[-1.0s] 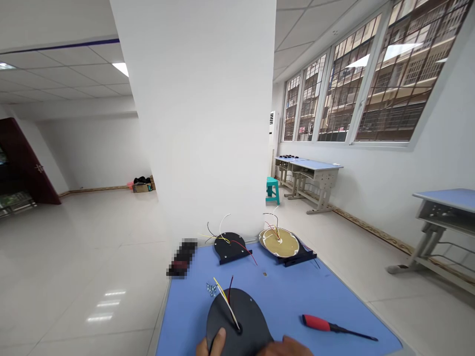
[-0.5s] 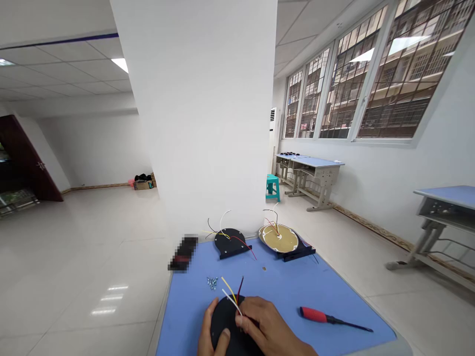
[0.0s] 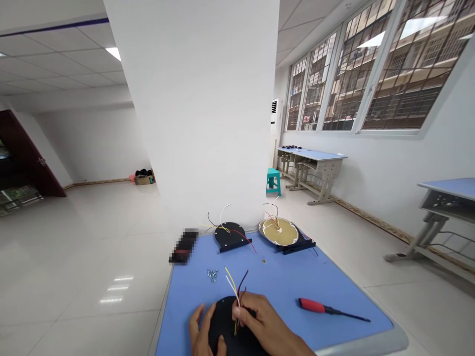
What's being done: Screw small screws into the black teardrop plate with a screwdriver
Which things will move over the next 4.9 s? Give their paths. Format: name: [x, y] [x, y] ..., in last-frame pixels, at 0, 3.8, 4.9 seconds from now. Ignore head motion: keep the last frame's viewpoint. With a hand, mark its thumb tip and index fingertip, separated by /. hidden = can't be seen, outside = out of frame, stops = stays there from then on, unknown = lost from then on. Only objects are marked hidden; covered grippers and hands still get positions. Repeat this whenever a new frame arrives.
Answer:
black teardrop plate with wires: [233, 330] [243, 331] [243, 331]
red-handled screwdriver: [327, 310] [327, 310] [335, 304]
left hand: [212, 331]/[214, 306] [200, 321]/[196, 303] [206, 276]/[213, 274]
right hand: [232, 305]/[236, 326] [283, 310]/[275, 297] [328, 309]/[323, 290]

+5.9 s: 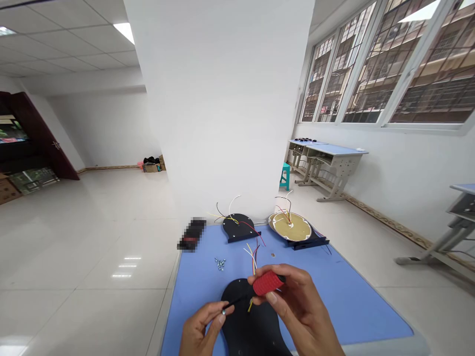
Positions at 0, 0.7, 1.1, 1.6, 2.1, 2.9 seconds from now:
red-handled screwdriver: [256, 290] [253, 296] [244, 313] [239, 335] [233, 344] hidden
small silver screw: [223, 312] [225, 317] [239, 337] [239, 353] hidden hidden
left hand: [224, 311]/[228, 305] [224, 318]/[232, 310] [236, 338]/[244, 338] [239, 350]/[250, 343] [243, 346]/[245, 342] [234, 351]/[235, 315]
right hand: [275, 291]/[270, 272] [269, 300]/[263, 279] [252, 319]/[238, 298] [244, 344]/[229, 339] [237, 355]/[223, 347] outside/[230, 350]

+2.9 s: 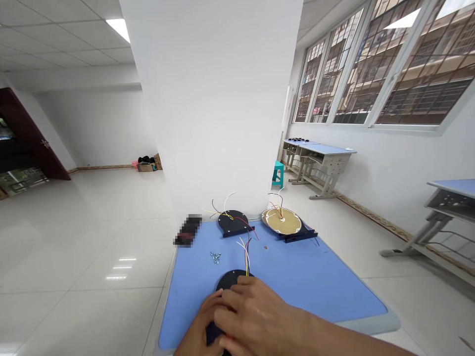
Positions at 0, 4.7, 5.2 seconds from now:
black teardrop plate with wires: [240, 308] hidden [246, 296]
red-handled screwdriver: hidden [242, 295] [332, 312]
right hand: [220, 342]/[223, 329] [236, 303]/[231, 284] [320, 284]/[311, 276]

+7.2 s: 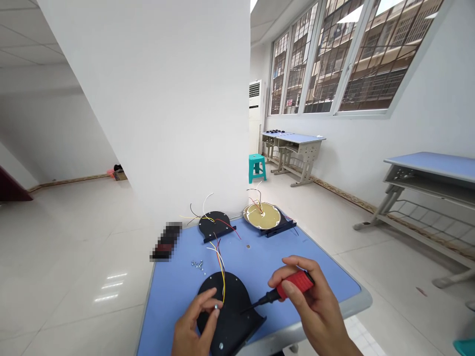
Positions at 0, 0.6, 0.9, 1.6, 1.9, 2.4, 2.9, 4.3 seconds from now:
red-handled screwdriver: [282, 292] [264, 298] [262, 303] [276, 318] [277, 331] [257, 321] [250, 328] [244, 317]
small silver screw: [216, 308] [231, 312] [235, 313] [247, 315] [243, 315] [237, 317] [233, 321] [232, 322]
left hand: [215, 308]/[214, 291] [229, 313]/[238, 305] [253, 310]/[259, 312] [222, 283]/[213, 256] [227, 288]/[222, 273] [221, 287]/[224, 272] [220, 288]/[224, 276] [222, 290]/[227, 281]
right hand: [288, 277]/[285, 264] [264, 293]/[259, 287] [255, 300]/[253, 303] [275, 315]/[269, 314] [279, 331]/[277, 334] [257, 316]/[264, 328] [242, 318]/[246, 323] [240, 311]/[247, 318]

